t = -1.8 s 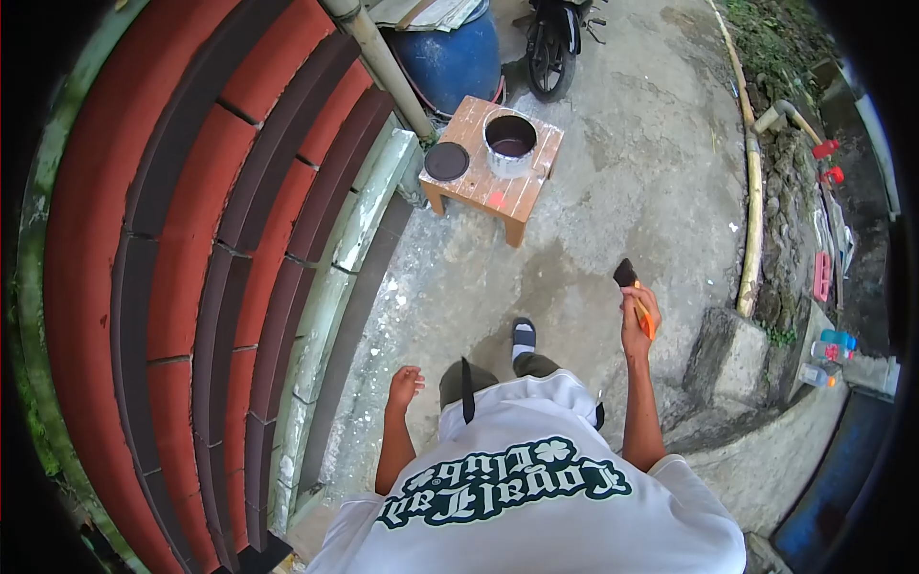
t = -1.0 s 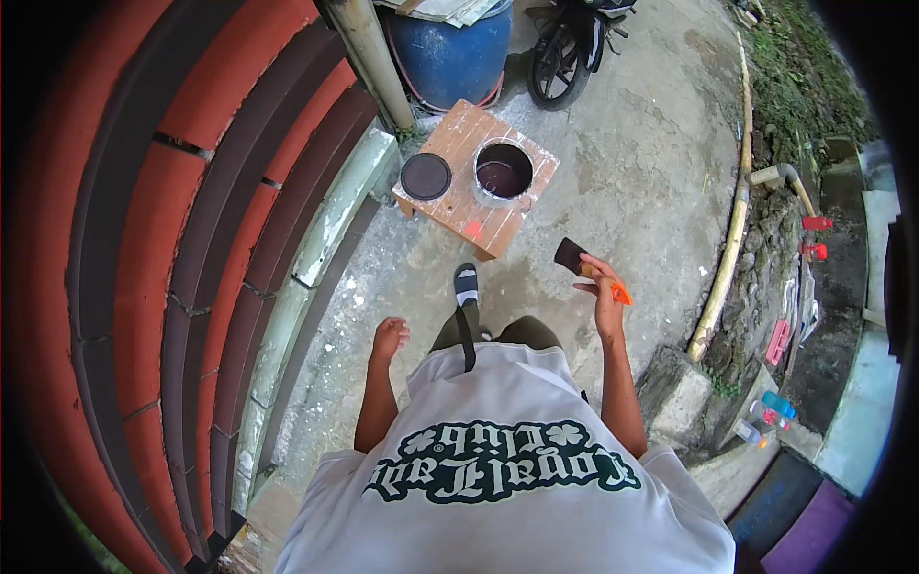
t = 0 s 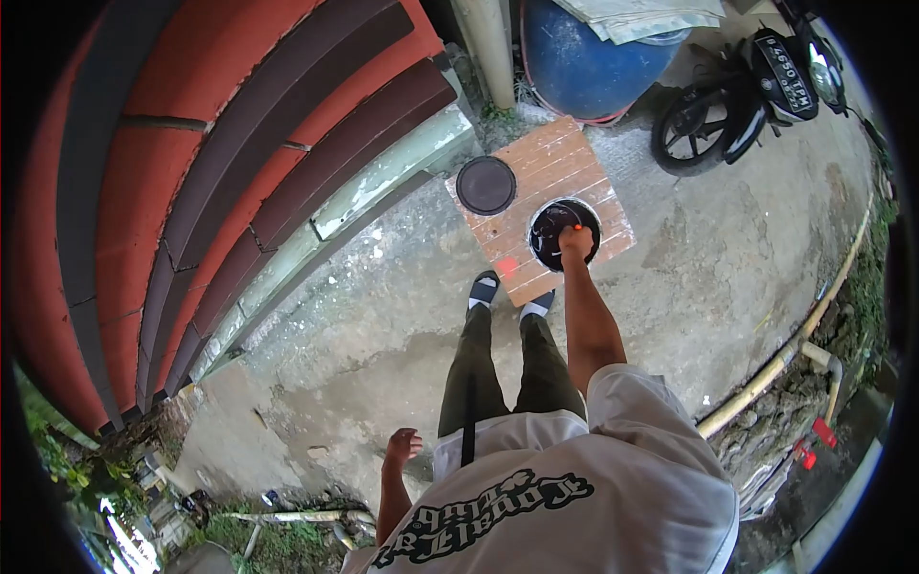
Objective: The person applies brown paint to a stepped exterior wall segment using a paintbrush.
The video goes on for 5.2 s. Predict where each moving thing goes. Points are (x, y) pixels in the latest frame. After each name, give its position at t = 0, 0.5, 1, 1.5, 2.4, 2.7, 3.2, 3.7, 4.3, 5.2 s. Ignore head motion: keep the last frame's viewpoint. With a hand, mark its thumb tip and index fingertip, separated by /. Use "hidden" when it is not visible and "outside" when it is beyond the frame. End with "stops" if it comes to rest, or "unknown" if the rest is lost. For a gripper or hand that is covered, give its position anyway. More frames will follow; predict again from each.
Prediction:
paintbrush with orange handle: (573, 230) (573, 237) (615, 260) (608, 261) (230, 438) (213, 438) (194, 414) (188, 410) (182, 388) (174, 369)
left hand: (411, 429)/(416, 430) (410, 420)/(416, 420) (410, 374)/(418, 374) (407, 423)/(416, 419) (402, 496)/(406, 490) (416, 501)/(420, 493) (325, 498)/(329, 494) (323, 494)/(325, 490) (241, 468)/(244, 465) (230, 454)/(235, 452)
right hand: (569, 228)/(574, 233) (574, 228)/(575, 230) (623, 261)/(619, 254) (629, 263)/(619, 252) (228, 442)/(223, 429) (210, 440)/(207, 430) (190, 416)/(189, 405) (182, 412)/(185, 400) (178, 388)/(179, 381) (173, 369)/(169, 363)

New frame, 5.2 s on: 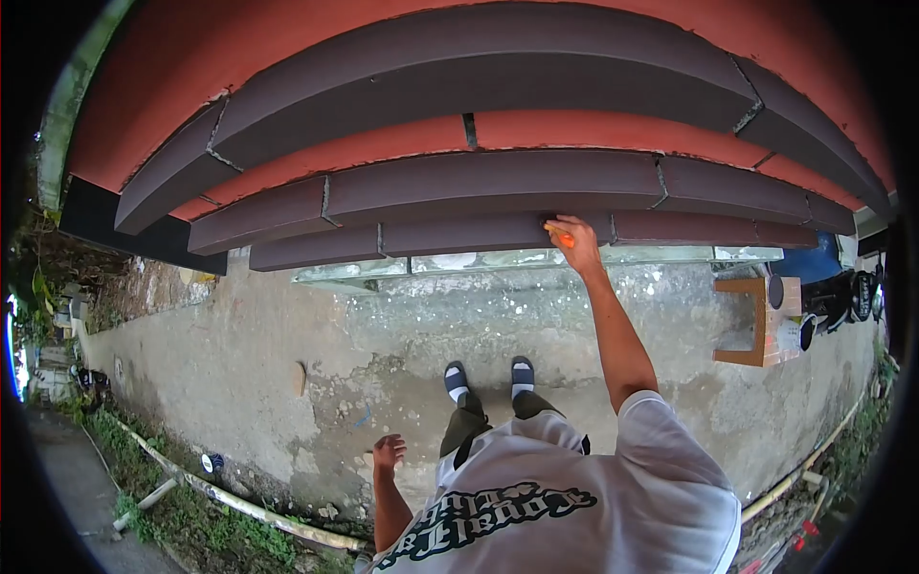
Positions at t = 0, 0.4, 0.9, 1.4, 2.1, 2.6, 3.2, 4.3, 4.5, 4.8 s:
paintbrush with orange handle: (559, 234) (573, 233) (606, 232) (550, 233) (474, 235) (392, 245) (406, 244) (460, 222) (546, 217) (445, 223)
left hand: (392, 438)/(400, 437) (402, 447)/(408, 446) (405, 439)/(411, 438) (405, 433)/(410, 431) (365, 451)/(372, 451) (343, 460)/(350, 460) (328, 445)/(335, 445) (336, 443)/(344, 443) (348, 443)/(356, 443) (363, 442)/(371, 442)
right hand: (556, 233)/(553, 219) (569, 231)/(569, 218) (598, 231)/(600, 219) (545, 234)/(545, 224) (470, 230)/(474, 223) (385, 241)/(388, 234) (398, 241)/(400, 232) (449, 222)/(461, 226) (529, 216)/(541, 223) (447, 224)/(455, 227)

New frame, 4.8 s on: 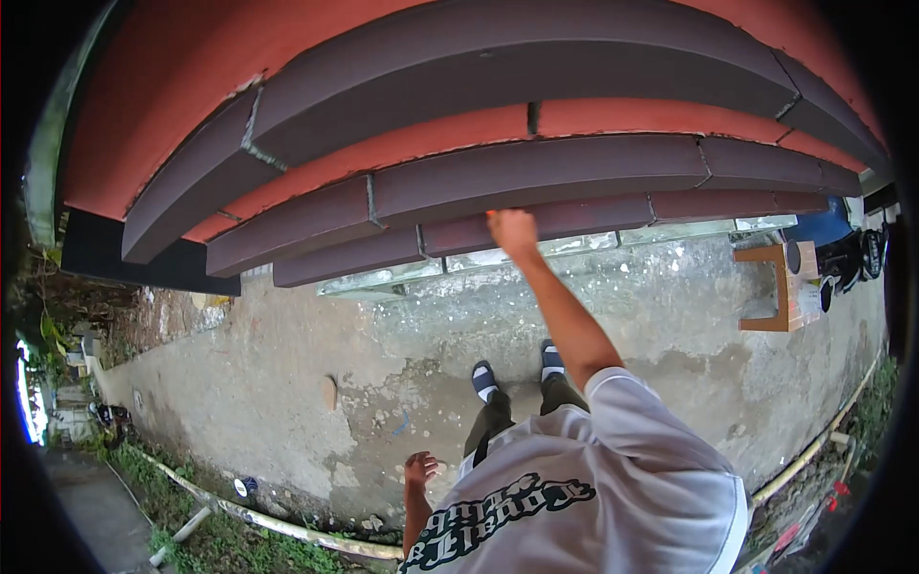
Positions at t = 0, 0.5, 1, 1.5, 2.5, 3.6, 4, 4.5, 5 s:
paintbrush with orange handle: (494, 217) (637, 202) (631, 200) (558, 207) (639, 200) (665, 199) (640, 202) (550, 226) (577, 215)
left hand: (422, 453)/(428, 452) (441, 432)/(446, 430) (447, 424)/(453, 423) (458, 418)/(463, 417) (457, 431)/(461, 430) (451, 422)/(455, 421) (449, 420)/(454, 419) (426, 418)/(432, 416) (386, 412)/(394, 411)
right hand: (496, 218)/(504, 220) (626, 199)/(631, 202) (620, 197)/(624, 201) (554, 197)/(561, 192) (633, 195)/(639, 202) (655, 196)/(657, 194) (627, 199)/(629, 200) (542, 226)/(545, 223) (568, 213)/(570, 211)

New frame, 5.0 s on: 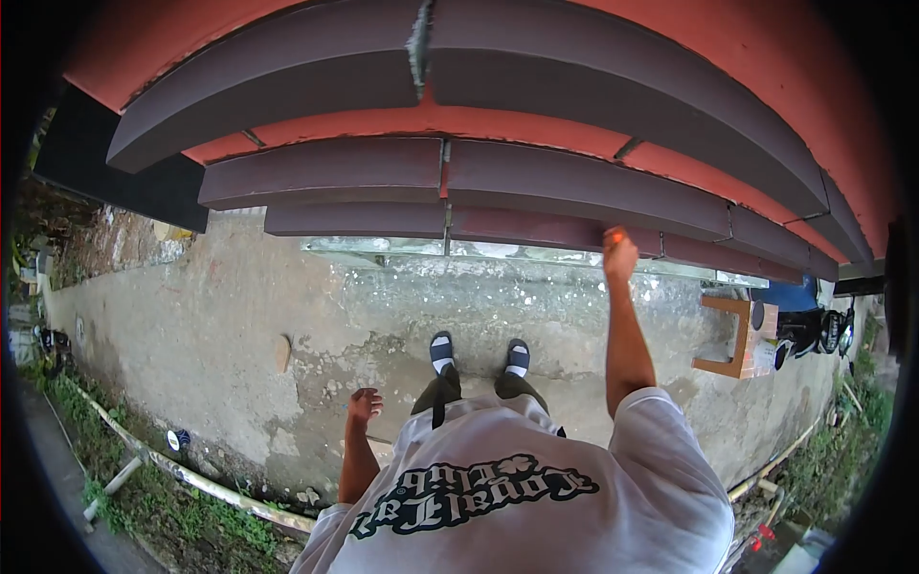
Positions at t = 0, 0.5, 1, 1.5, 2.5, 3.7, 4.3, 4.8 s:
paintbrush with orange handle: (613, 237) (539, 226) (467, 215) (476, 212) (477, 210) (611, 229) (650, 241) (688, 253)
left hand: (371, 390)/(377, 391) (350, 381)/(357, 382) (351, 394)/(359, 394) (344, 394)/(351, 393) (345, 397)/(352, 396) (402, 408)/(407, 407) (434, 406)/(437, 406) (438, 393)/(440, 392)
right hand: (605, 233)/(607, 232) (523, 219)/(528, 221) (456, 210)/(462, 209) (472, 205)/(481, 203) (462, 204)/(472, 205) (601, 222)/(608, 222) (646, 239)/(649, 238) (679, 248)/(679, 247)

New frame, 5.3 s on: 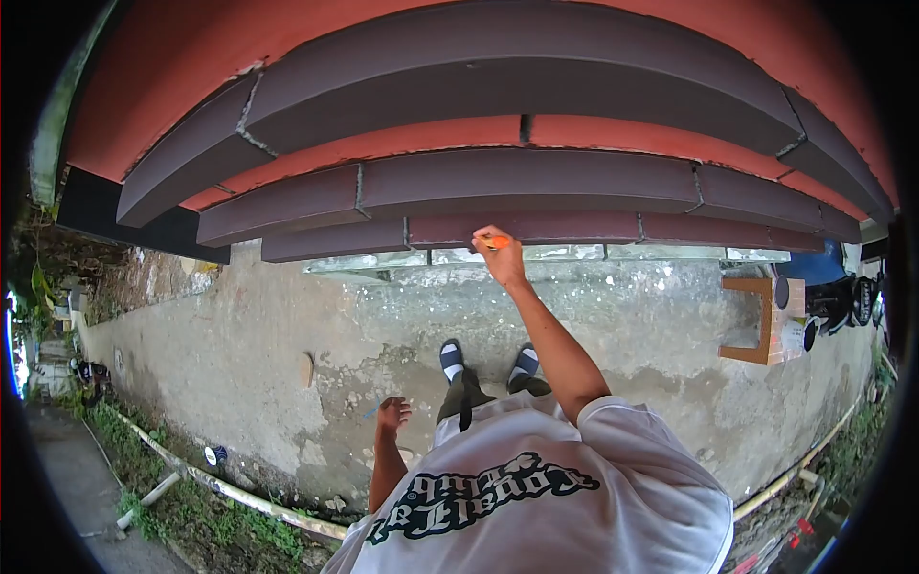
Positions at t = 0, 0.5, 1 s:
paintbrush with orange handle: (490, 241) (529, 249) (527, 271)
left hand: (398, 399)/(405, 399) (372, 407)/(379, 407) (381, 396)/(386, 396)
right hand: (486, 237)/(488, 235) (529, 247)/(529, 239) (525, 268)/(524, 261)

